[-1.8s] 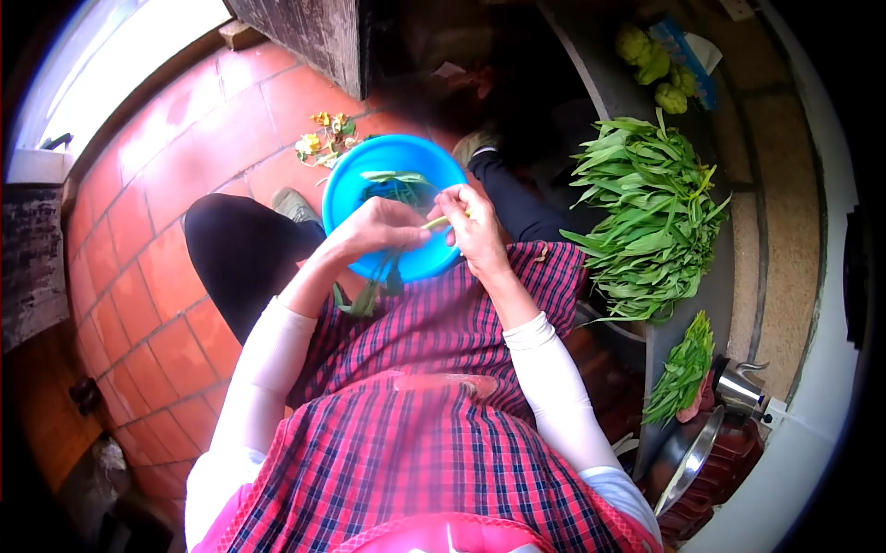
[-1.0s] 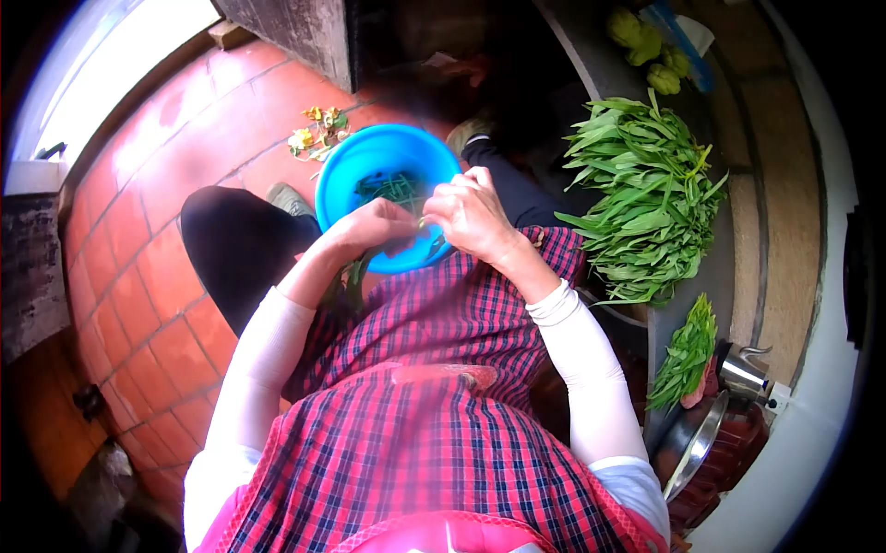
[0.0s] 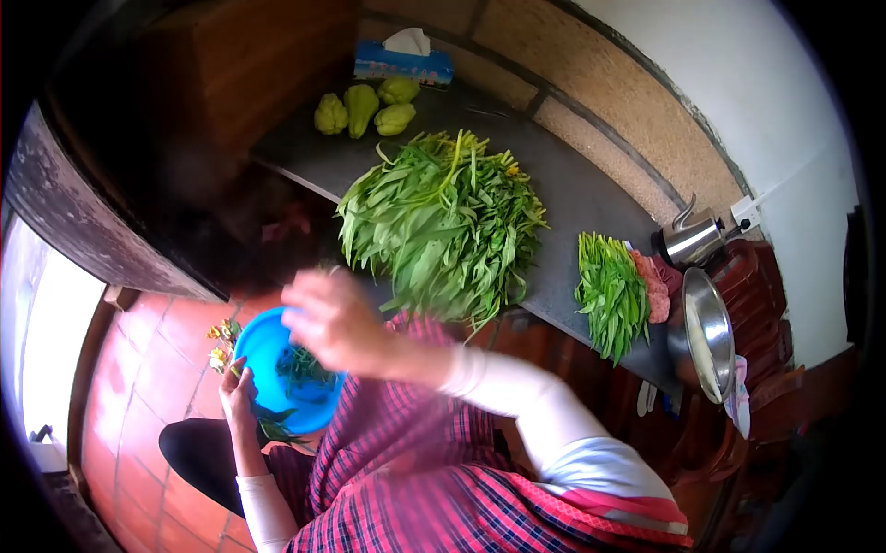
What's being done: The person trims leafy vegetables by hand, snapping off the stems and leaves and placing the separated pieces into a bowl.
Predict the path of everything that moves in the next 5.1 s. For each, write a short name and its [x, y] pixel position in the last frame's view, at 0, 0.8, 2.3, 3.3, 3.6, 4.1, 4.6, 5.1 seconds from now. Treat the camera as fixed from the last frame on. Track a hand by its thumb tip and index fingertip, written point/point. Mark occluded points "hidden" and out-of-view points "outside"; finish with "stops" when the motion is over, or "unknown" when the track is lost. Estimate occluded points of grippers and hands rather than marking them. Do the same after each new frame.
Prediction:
bunch of leafy green stalks: [266, 418] [295, 394] hidden [259, 412] [270, 399] [292, 409] [334, 415] [353, 392]
leafy green stalk: hidden [420, 193] [264, 396] hidden hidden hidden hidden hidden
leafy green stalk: hidden hidden hidden hidden hidden [605, 184] [486, 249] [361, 385]
left hand: [245, 367]/[244, 358] [321, 383]/[322, 374] [307, 386]/[306, 384] [232, 371]/[239, 373] [254, 365]/[261, 370] [277, 373]/[286, 376] [352, 404]/[351, 398] [442, 378]/[453, 352]
right hand: [298, 338]/[289, 316] [465, 149]/[466, 149] [320, 371]/[330, 368] [317, 380]/[306, 376] [557, 231]/[559, 228] [612, 206]/[611, 204] [539, 267]/[539, 255] [458, 367]/[463, 365]

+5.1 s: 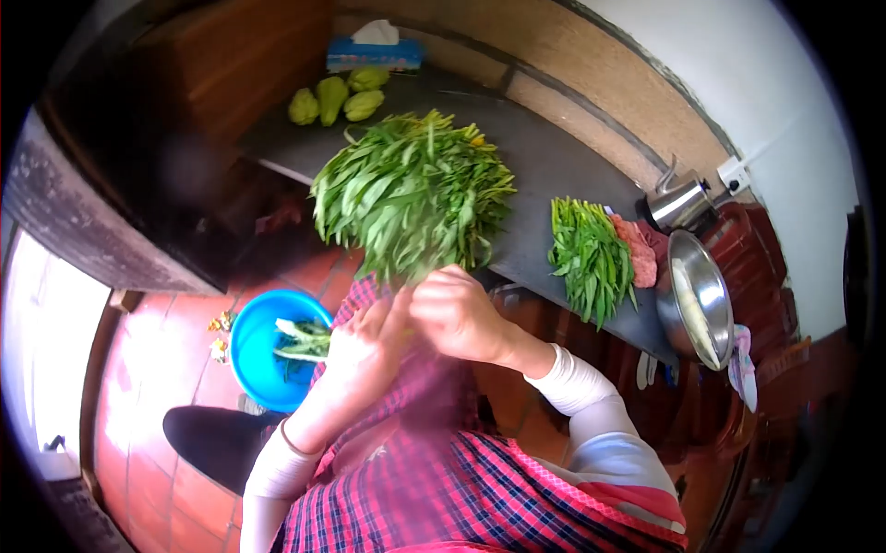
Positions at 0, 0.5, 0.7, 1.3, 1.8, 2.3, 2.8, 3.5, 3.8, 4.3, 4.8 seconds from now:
bunch of leafy green stalks: [319, 350] [337, 329] [348, 330] [251, 334] [257, 390] [273, 404] [273, 398] [257, 393] [254, 389] [272, 376] [288, 394]
long leafy green stalks: hidden [493, 198] [517, 188] [299, 287] [247, 381] [261, 390] [264, 409] hidden hidden hidden hidden
leafy green stalk: hidden hidden hidden hidden hidden hidden hidden hidden hidden [501, 198] [298, 248]
left hand: [398, 332]/[405, 305] [365, 326]/[374, 316] [365, 327]/[375, 315] [275, 318]/[270, 302] [254, 338]/[265, 341] [263, 354]/[279, 360] [280, 351]/[288, 360] [239, 354]/[242, 349] [237, 354]/[242, 353] [265, 347]/[261, 335] [306, 376]/[303, 368]
right hand: [414, 322]/[418, 319] [513, 191]/[518, 183] [569, 161]/[577, 157] [352, 238]/[345, 227] [254, 307]/[255, 311] [274, 317]/[283, 326] [278, 332]/[283, 340] [271, 316]/[269, 306] [313, 297]/[305, 276] [548, 187]/[548, 183] [377, 244]/[378, 242]

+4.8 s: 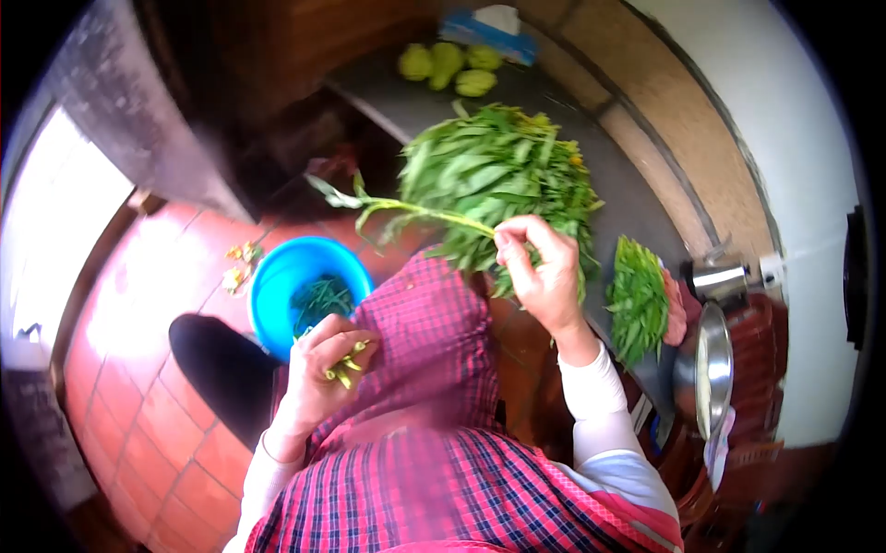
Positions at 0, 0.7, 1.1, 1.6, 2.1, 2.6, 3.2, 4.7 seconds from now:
bunch of leafy green stalks: [343, 365] [298, 336] [322, 331] [317, 327] [278, 333] [281, 340] [302, 338] [535, 214]
leafy green stalk: [408, 209] [303, 314] [311, 322] [300, 325] hidden hidden hidden hidden
leafy green stalk: hidden hidden hidden hidden hidden hidden [607, 211] [572, 178]
left hand: [369, 349]/[371, 341] [307, 326]/[309, 302] [334, 327]/[337, 311] [327, 328]/[329, 317] [259, 286]/[265, 285] [270, 293]/[276, 289] [312, 304]/[307, 296] [570, 196]/[568, 191]
right hand: [500, 235]/[501, 234] [370, 303]/[368, 299] [366, 302]/[366, 300] [360, 315]/[357, 313] [325, 314]/[326, 316] [489, 274]/[491, 259] [639, 197]/[640, 199] [609, 130]/[612, 123]

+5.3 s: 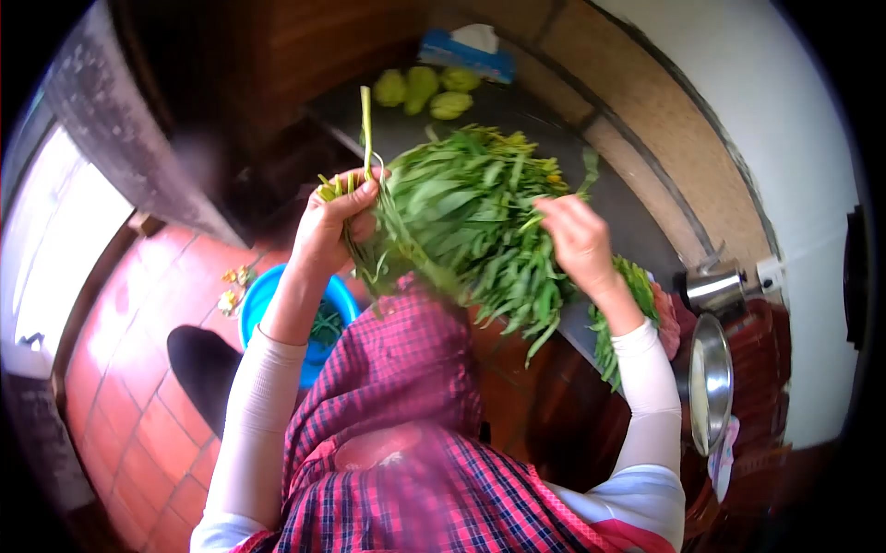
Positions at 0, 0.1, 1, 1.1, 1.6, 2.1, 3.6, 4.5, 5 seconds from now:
bunch of leafy green stalks: [357, 235] [322, 266] [281, 347] [289, 347] [246, 333] [268, 336] [313, 324] [270, 346] [382, 342]
leafy green stalk: [374, 187] [337, 217] [289, 345] [299, 347] hidden hidden hidden hidden hidden
leafy green stalk: hidden hidden hidden hidden hidden [532, 213] [334, 352] hidden hidden
left hand: [372, 182]/[382, 173] [334, 221]/[345, 206] [298, 316]/[304, 323] [301, 319]/[304, 329] [228, 292]/[237, 299] [256, 299]/[262, 309] [343, 300]/[348, 300] [245, 306]/[253, 303] [368, 364]/[374, 305]
right hand: [548, 220]/[538, 209] [552, 199]/[540, 181] [301, 307]/[312, 305] [307, 313]/[315, 310] [292, 310]/[296, 299] [546, 206]/[545, 201] [366, 282]/[362, 281] [264, 333]/[265, 298] [379, 355]/[385, 342]

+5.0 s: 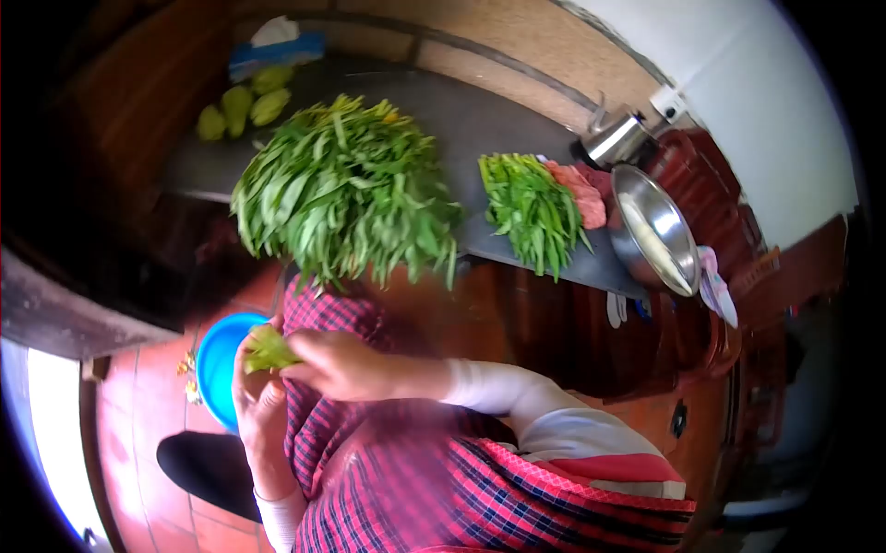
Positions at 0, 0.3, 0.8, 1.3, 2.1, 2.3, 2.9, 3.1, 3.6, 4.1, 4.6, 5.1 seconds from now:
bunch of leafy green stalks: [284, 355] [580, 231] [540, 211] hidden hidden hidden hidden hidden hidden hidden hidden hidden
leafy green stalk: hidden hidden hidden hidden [398, 106] [394, 53] [204, 322] [208, 386] [223, 399] [238, 403] [213, 414] [232, 395]
left hand: [274, 383]/[262, 327] [309, 355]/[305, 339] [298, 362]/[301, 356] [310, 360]/[311, 352] [298, 366]/[301, 358] [272, 365]/[275, 357] [166, 367]/[175, 359] [197, 362]/[203, 353] [221, 378]/[229, 379] [233, 386]/[245, 391] [193, 385]/[197, 377] [226, 376]/[226, 369]
right hand: [290, 368]/[289, 353] [567, 185]/[567, 190] [523, 166]/[540, 175] [441, 144]/[436, 134] [443, 76]/[439, 73] [445, 30]/[441, 20] [229, 263]/[218, 259] [215, 331]/[205, 333] [221, 359]/[214, 360] [234, 368]/[233, 372] [241, 373]/[223, 359] [427, 144]/[419, 138]

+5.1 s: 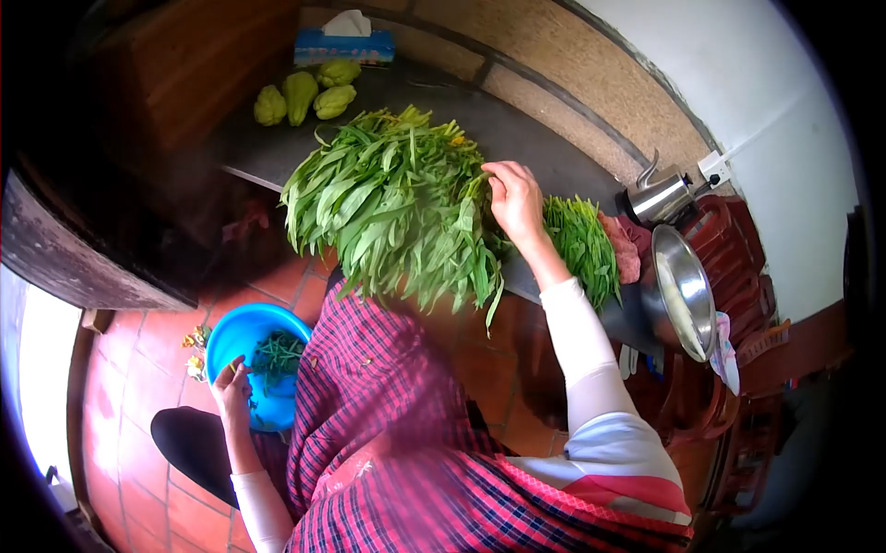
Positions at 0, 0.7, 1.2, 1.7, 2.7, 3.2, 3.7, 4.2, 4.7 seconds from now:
leafy green stalk: [244, 384] [213, 389] [233, 391] [235, 403] hidden hidden hidden hidden hidden
leafy green stalk: [473, 187] [315, 202] [245, 356] [248, 385] [269, 410] [228, 398] [267, 399] [281, 398] [262, 309]
leafy green stalk: hidden hidden hidden hidden hidden hidden [475, 183] [488, 178] [390, 292]
left hand: [240, 365]/[241, 357] [211, 367]/[216, 358] [248, 369]/[244, 349] [255, 382]/[262, 370] [253, 359]/[260, 357] [192, 374]/[205, 377] [244, 349]/[255, 353] [274, 350]/[277, 348] [293, 295]/[298, 273]
right hand: [494, 178]/[489, 169] [407, 173]/[395, 170] [270, 346]/[248, 327] [264, 336]/[262, 336] [258, 357]/[262, 357] [258, 359]/[227, 338] [498, 179]/[492, 169] [561, 148]/[563, 146] [407, 221]/[398, 221]

